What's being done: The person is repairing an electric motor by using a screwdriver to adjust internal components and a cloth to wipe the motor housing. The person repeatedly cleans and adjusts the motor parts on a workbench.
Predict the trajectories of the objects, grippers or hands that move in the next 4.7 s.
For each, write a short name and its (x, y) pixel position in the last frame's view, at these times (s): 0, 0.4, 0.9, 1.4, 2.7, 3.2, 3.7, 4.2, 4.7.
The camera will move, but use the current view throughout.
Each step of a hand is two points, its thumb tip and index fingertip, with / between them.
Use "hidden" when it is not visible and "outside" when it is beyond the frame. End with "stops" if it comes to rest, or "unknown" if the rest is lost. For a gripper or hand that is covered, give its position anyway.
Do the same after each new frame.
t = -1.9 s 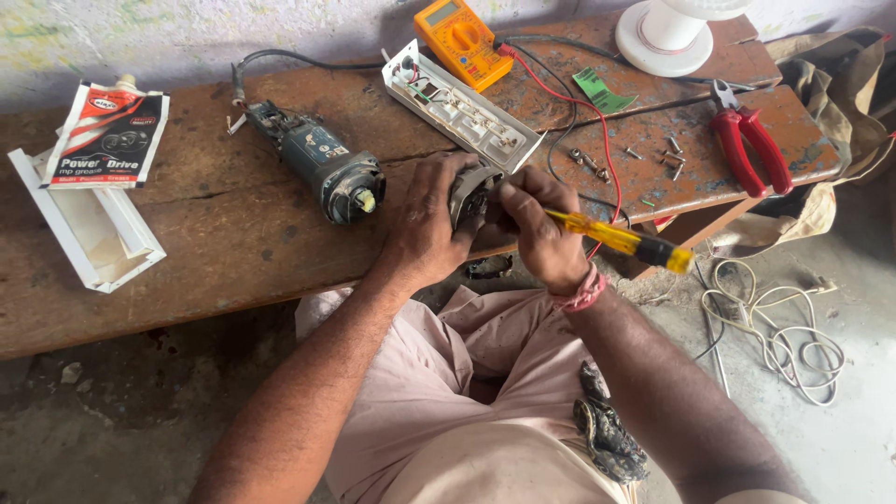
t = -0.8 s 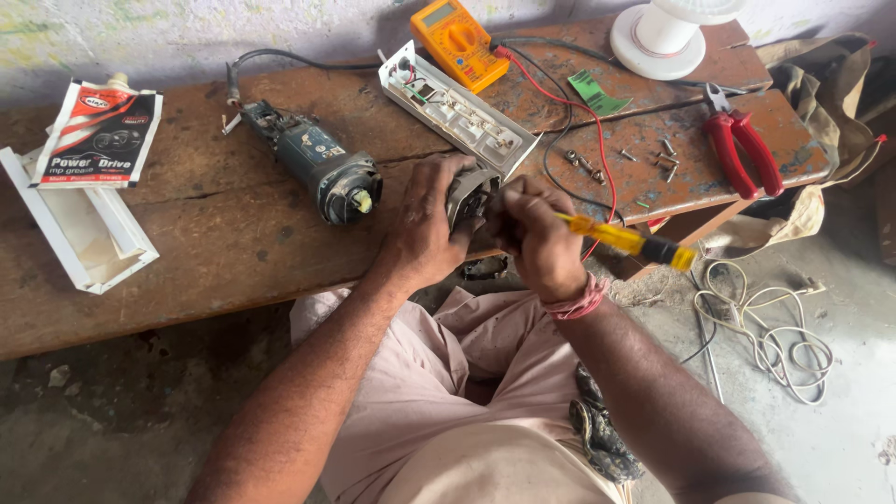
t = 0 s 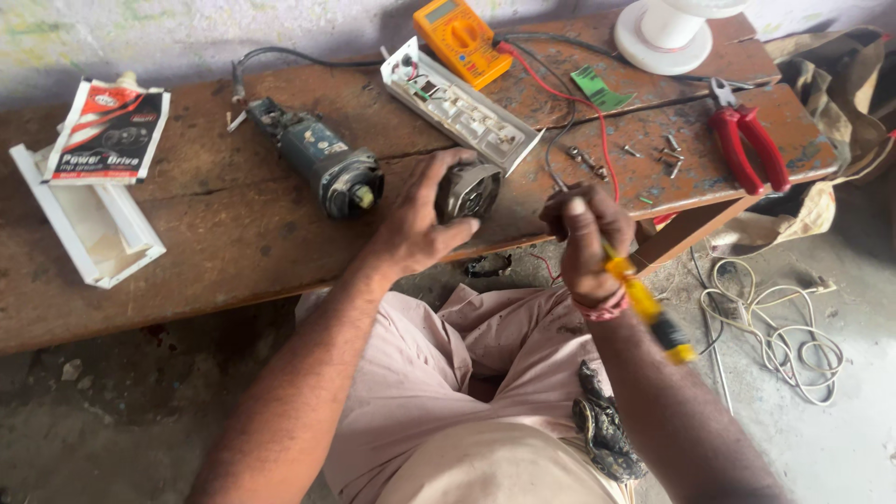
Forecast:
yellow and black screwdriver: (619, 269) (619, 240) (617, 239) (776, 134) (704, 132) stops
dark greasy cloth: (605, 427) (605, 427) (605, 427) (605, 427) (598, 420) (542, 223) (481, 223) (483, 199) (477, 237)
left hand: (474, 228)/(470, 157) (480, 236)/(500, 164) (468, 228)/(488, 164) (443, 197)/(451, 145) (440, 195)/(441, 144) (464, 218)/(462, 157) (456, 218)/(458, 156) stops
right hand: (577, 199)/(555, 214) (574, 181)/(554, 198) (569, 182)/(556, 197) (686, 118)/(674, 127) (602, 452)/(585, 400) (520, 247)/(533, 212) (476, 257)/(462, 238) (477, 211)/(486, 177) (493, 246)/(479, 221)

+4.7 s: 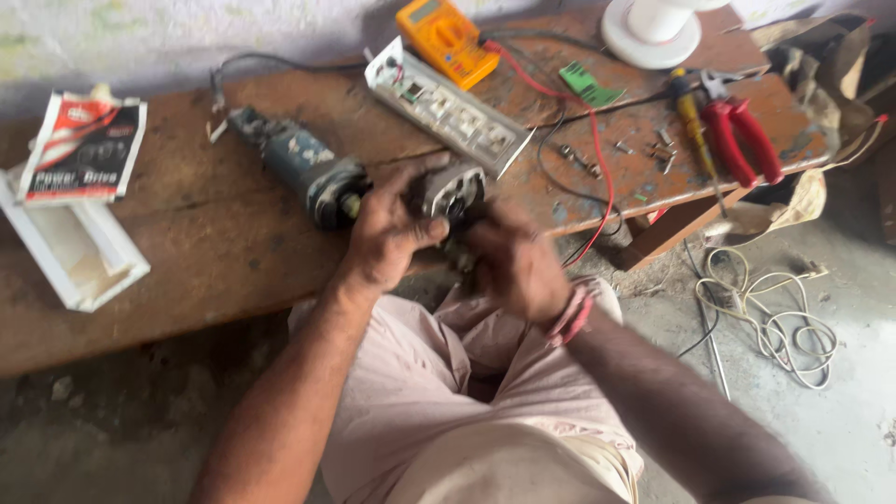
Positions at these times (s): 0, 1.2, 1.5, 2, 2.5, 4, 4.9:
silver metal gear housing: (452, 196) (518, 291) (514, 324) (527, 208) (469, 187) (433, 185) (429, 178)
dark blue grinder motor body: (304, 164) (304, 164) (304, 164) (304, 164) (336, 164) (349, 159) (345, 153)
dark greasy cloth: (469, 245) (552, 382) stops
left hand: (445, 222)/(445, 157) (509, 280)/(545, 244) (528, 338)/(549, 285) (275, 193)/(284, 123) (369, 200)/(375, 133) (379, 197)/(387, 128) (376, 195)/(391, 129)
right hand: (486, 251)/(471, 227) (600, 299)/(559, 284) (577, 324)/(502, 280) (581, 216)/(529, 185) (467, 229)/(486, 160) (441, 220)/(452, 165) (430, 218)/(442, 153)

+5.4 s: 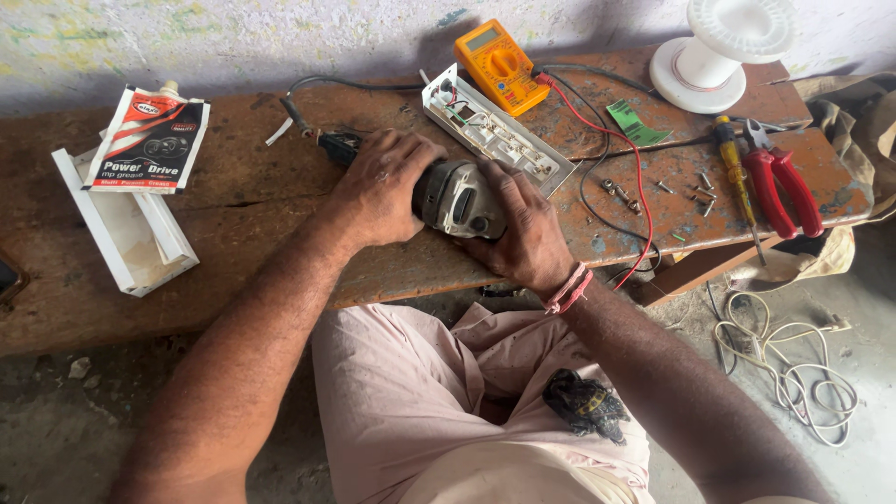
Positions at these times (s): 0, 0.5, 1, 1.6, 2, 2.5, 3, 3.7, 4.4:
silver metal gear housing: (473, 203) (463, 208) (488, 214) (488, 213) (484, 212) (484, 211) (483, 212) (486, 196) (484, 190)
dark blue grinder motor body: (392, 172) (387, 177) (399, 186) (403, 187) (400, 190) (396, 192) (397, 192) (398, 192) (406, 187)
left hand: (418, 215)/(441, 155) (417, 220)/(444, 166) (444, 213)/(444, 157) (441, 215)/(446, 157) (452, 214)/(445, 159) (446, 220)/(442, 162) (448, 216)/(442, 162) (442, 210)/(438, 156) (463, 209)/(450, 162)
right hand: (459, 242)/(482, 157) (463, 246)/(475, 168) (468, 253)/(516, 148) (468, 236)/(530, 152) (482, 201)/(499, 177) (461, 224)/(489, 175) (457, 249)/(486, 165) (476, 176)/(496, 166) (464, 199)/(491, 158)

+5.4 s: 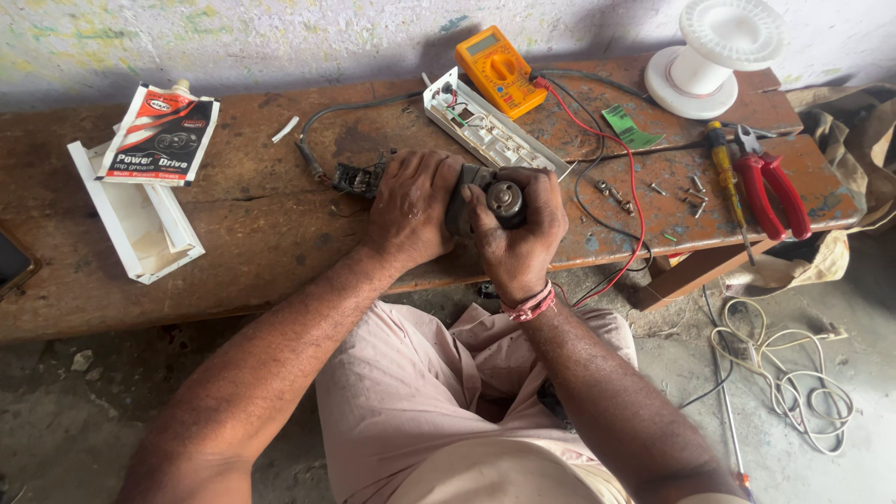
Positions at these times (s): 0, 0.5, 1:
right hand: (470, 191)/(501, 179) (491, 222)/(494, 179) (496, 259)/(513, 180)

